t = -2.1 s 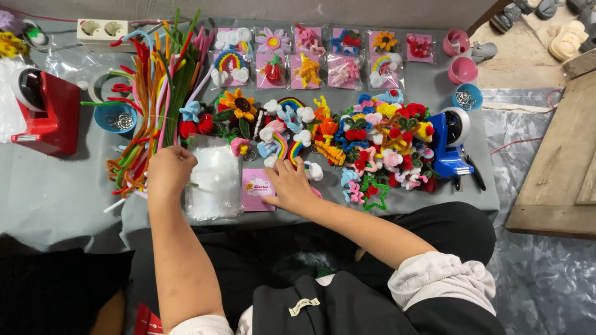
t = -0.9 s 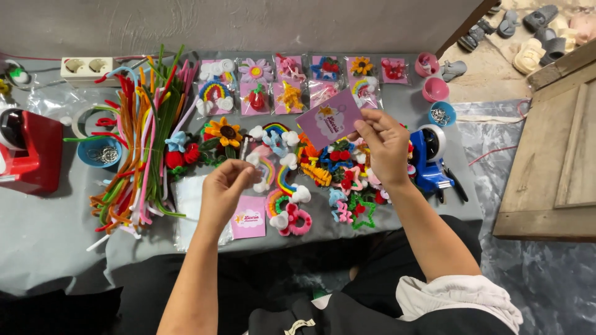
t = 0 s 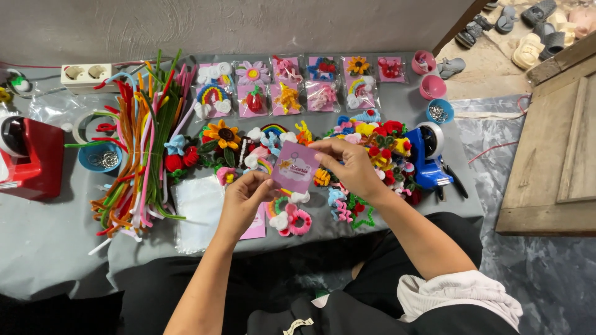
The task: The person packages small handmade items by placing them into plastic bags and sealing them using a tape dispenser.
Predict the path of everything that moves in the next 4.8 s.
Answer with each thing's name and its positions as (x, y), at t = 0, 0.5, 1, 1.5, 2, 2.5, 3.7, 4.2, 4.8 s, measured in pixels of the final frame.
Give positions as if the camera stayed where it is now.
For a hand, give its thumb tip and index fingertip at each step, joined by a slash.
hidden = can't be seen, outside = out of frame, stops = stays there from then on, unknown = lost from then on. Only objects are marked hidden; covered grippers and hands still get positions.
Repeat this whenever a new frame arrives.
clear plastic bag: (288, 196) (291, 192) (294, 202) (289, 199) (242, 172) (236, 173) stops
pink logo card: (295, 167) (293, 181) (293, 207) (286, 206) (245, 181) stops
left hand: (271, 181)/(274, 180) (278, 183)/(280, 184) (294, 199)/(294, 199) (281, 197)/(282, 196) (232, 175)/(234, 170) (225, 178)/(228, 170) stops
right hand: (316, 157)/(309, 146) (308, 175)/(300, 159) (307, 191)/(299, 186) (312, 181)/(313, 182) (362, 140)/(359, 136) (359, 138)/(355, 137) (369, 135)/(362, 126) (398, 148)/(395, 136) (405, 174)/(407, 175)

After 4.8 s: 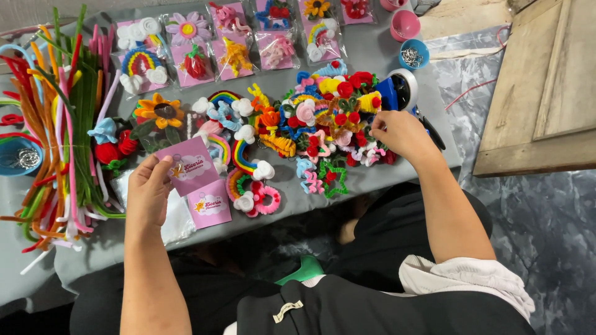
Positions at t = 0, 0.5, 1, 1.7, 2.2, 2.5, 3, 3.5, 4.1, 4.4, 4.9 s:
green pipe-cleaner star with red cherries: (332, 179) (332, 179) (335, 176) (281, 146) (272, 151) (268, 155) (260, 155) (251, 153) (249, 146) stops
left hand: (167, 160)/(172, 153) (165, 160)/(171, 153) (168, 159)/(174, 151) (182, 154)/(171, 141) (182, 150)/(160, 136) (257, 164)/(250, 161) (245, 160)/(250, 154) (223, 156)/(227, 150) (239, 162)/(242, 155) (235, 160)/(239, 153) (241, 162)/(244, 163)
right hand: (374, 134)/(376, 134) (354, 147)/(362, 150) (340, 169)/(339, 168) (279, 145)/(283, 141) (283, 142)/(276, 132) (275, 155)/(260, 133) (267, 160)/(260, 138) (266, 158)/(264, 155) (260, 151)/(256, 148) (263, 148)/(262, 148) (261, 145)/(261, 143)

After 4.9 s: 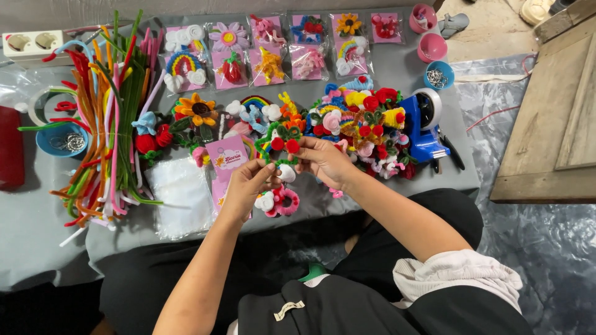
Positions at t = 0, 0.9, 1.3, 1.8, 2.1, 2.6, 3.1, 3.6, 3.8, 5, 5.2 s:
left hand: (272, 165)/(275, 167) (269, 166)/(271, 172) (274, 166)/(276, 170) (271, 167)/(271, 171) (268, 168)/(268, 172) (271, 167)/(272, 170) (273, 165)/(276, 169) (266, 158)/(270, 150) (264, 160)/(269, 156) stops
right hand: (293, 150)/(293, 149) (292, 162)/(293, 165) (286, 160)/(288, 164) (288, 164)/(291, 167) (291, 153)/(288, 153) (291, 155)/(289, 161) (296, 153)/(291, 153) (297, 149)/(296, 148) (300, 149)/(296, 146) (296, 150)/(286, 138) (297, 145)/(288, 136)

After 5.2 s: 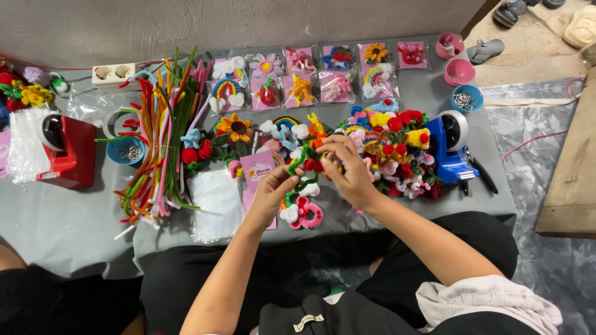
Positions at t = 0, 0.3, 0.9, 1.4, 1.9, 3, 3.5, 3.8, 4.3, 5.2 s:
green pipe-cleaner star with red cherries: (306, 167) (307, 167) (305, 170) (297, 175) (299, 177) (300, 175) (308, 179) (304, 178) stops
black pliers: (475, 174) (475, 174) (475, 174) (475, 174) (475, 174) (475, 174) (480, 170) (541, 157) (383, 186) (327, 204)
left hand: (297, 178)/(300, 171) (303, 182)/(307, 177) (300, 179)/(304, 176) (305, 181)/(295, 173) (302, 185)/(295, 173) (291, 173)/(293, 168) (298, 181)/(300, 171) (299, 186)/(298, 175) (302, 188)/(296, 178) (305, 192)/(297, 180)
right hand: (324, 158)/(316, 150) (311, 171)/(312, 163) (313, 174)/(310, 166) (308, 179)/(299, 166) (309, 181)/(316, 169) (522, 143)/(517, 135) (483, 175)/(488, 167) (551, 168)/(548, 164) (405, 169)/(396, 188) (338, 200)/(327, 215)

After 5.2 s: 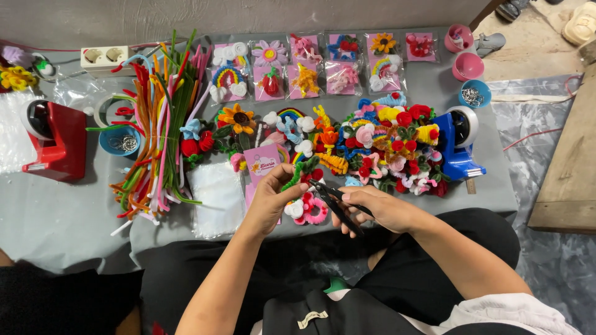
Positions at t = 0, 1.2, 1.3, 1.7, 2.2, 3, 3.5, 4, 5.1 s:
green pipe-cleaner star with red cherries: (305, 174) (304, 173) (303, 172) (305, 176) (303, 175) (309, 177) (307, 178) (307, 176) (316, 168)
black pliers: (337, 202) (332, 196) (332, 198) (408, 173) (490, 159) (490, 171) stops
left hand: (310, 187)/(301, 175) (309, 184)/(301, 174) (309, 183)/(300, 172) (295, 174)/(297, 167) (295, 174)/(297, 162) (307, 175)/(299, 173) (312, 179)/(304, 174) (314, 180)/(306, 174) (306, 175)/(309, 170)
right hand: (344, 196)/(331, 211) (339, 203)/(329, 197) (336, 204)/(327, 194) (407, 183)/(399, 165) (482, 165)/(497, 157) (384, 157)/(384, 145) (321, 185)/(317, 175) (321, 179)/(319, 176) (331, 170)/(331, 162)

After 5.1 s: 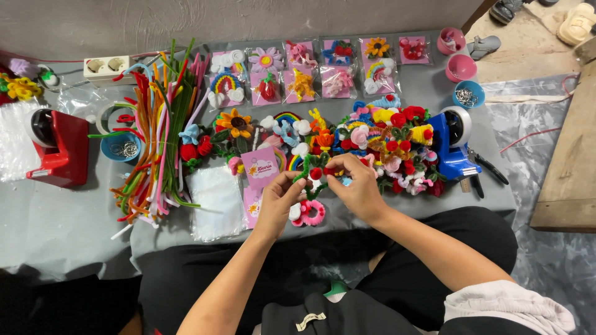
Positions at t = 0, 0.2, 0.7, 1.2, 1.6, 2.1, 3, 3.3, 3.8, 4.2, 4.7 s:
clear plastic bag: (259, 158) (259, 158) (256, 162) (251, 155) (301, 166) (292, 174) (301, 181) (301, 184) (300, 192) (300, 192) (296, 188)
pink logo card: (261, 167) (261, 167) (258, 168) (252, 163) (302, 174) (290, 180) (296, 186) (296, 190) (297, 197) (295, 196) (291, 193)
green pipe-cleaner star with red cherries: (314, 174) (312, 177) (318, 186) (322, 171) (309, 190) (356, 134) (346, 152) (341, 158) (338, 159) (334, 166) (325, 167)
left hand: (304, 180)/(307, 176) (297, 179)/(301, 177) (263, 168)/(261, 168) (241, 165)/(242, 165) (281, 174)/(280, 176) (276, 179)/(281, 178) (282, 185)/(285, 185) (284, 188)/(287, 190) (286, 191)/(288, 196) (287, 191)/(288, 196) (283, 188)/(284, 193)
right hand: (329, 176)/(328, 167) (319, 183)/(326, 163) (334, 176)/(329, 171) (343, 162)/(340, 162) (327, 178)/(324, 175) (379, 130)/(373, 126) (368, 144)/(365, 138) (364, 152)/(360, 146) (361, 152)/(357, 145) (352, 157)/(348, 150) (345, 160)/(343, 152)

